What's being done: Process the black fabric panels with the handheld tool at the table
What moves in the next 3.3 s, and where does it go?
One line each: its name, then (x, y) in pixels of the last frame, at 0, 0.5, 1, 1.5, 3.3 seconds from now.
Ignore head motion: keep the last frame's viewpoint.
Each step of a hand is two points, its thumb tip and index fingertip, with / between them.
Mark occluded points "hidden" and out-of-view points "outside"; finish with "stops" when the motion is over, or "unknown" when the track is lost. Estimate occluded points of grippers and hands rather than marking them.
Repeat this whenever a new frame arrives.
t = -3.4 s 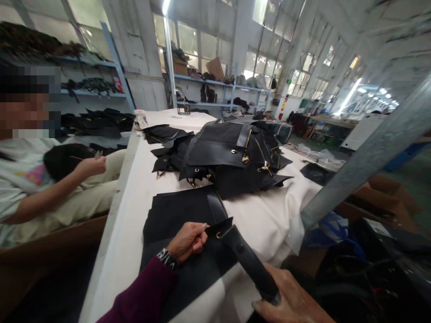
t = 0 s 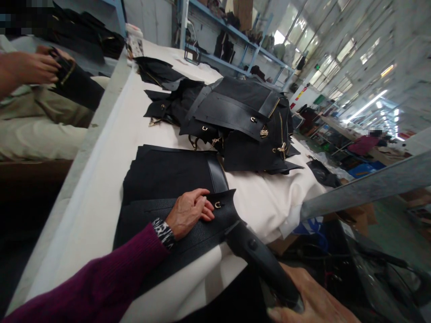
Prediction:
black handheld trimmer tool: (261, 262) (254, 240) (268, 232) (252, 244) (310, 313)
black fabric panel with leather trim: (172, 211) (165, 205) (167, 202) (165, 201) (180, 201)
left hand: (207, 197)/(212, 194) (204, 195)/(208, 190) (204, 196)/(209, 190) (205, 195)/(209, 190) (214, 235)/(211, 219)
right hand: (276, 304)/(272, 296) (265, 276)/(265, 274) (273, 260)/(282, 270) (262, 279)/(264, 273) outside

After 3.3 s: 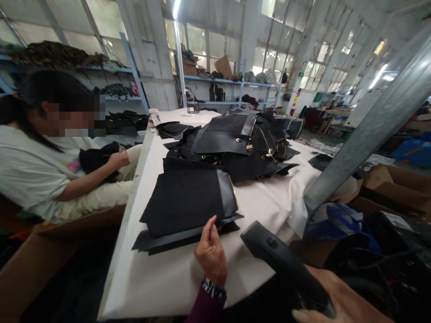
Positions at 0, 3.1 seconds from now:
black fabric panel with leather trim: (189, 206) (238, 262)
left hand: (215, 227)/(214, 218) (229, 206)/(239, 210)

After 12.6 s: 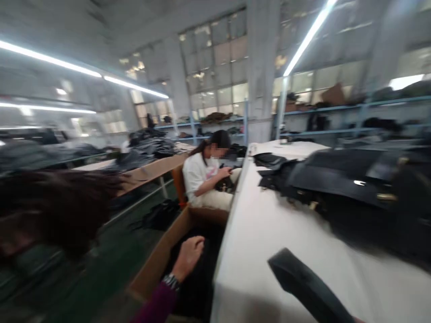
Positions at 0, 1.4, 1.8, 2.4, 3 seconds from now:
black handheld trimmer tool: hidden hidden hidden outside (372, 275)
black fabric panel with gold zipper: (340, 175) (292, 225) (285, 228) (283, 258) (272, 256)

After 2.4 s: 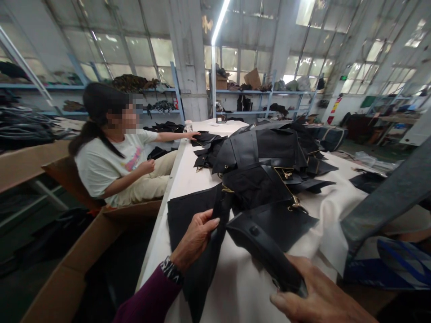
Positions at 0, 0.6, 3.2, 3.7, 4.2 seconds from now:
black handheld trimmer tool: (266, 249) (257, 221) hidden hidden hidden
black fabric panel with gold zipper: (199, 238) (191, 239) (191, 265) (178, 287) outside
left hand: (225, 220)/(230, 212) (218, 230)/(222, 215) (166, 227)/(173, 217) (156, 233)/(152, 243) (131, 310)/outside
right hand: (277, 295)/(269, 271) (257, 253)/(264, 260) unknown

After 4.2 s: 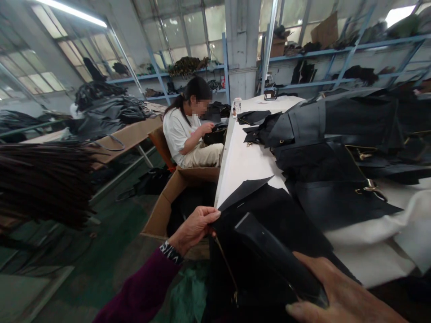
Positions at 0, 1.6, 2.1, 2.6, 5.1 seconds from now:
black handheld trimmer tool: hidden (285, 278) (313, 272) (342, 265) (353, 242)
black fabric panel with gold zipper: (269, 238) (285, 256) (289, 271) (288, 272) (258, 187)
left hand: (224, 213)/(222, 223) (229, 256)/(224, 269) (268, 222)/(270, 210) (270, 224)/(270, 210) (263, 189)/(266, 187)

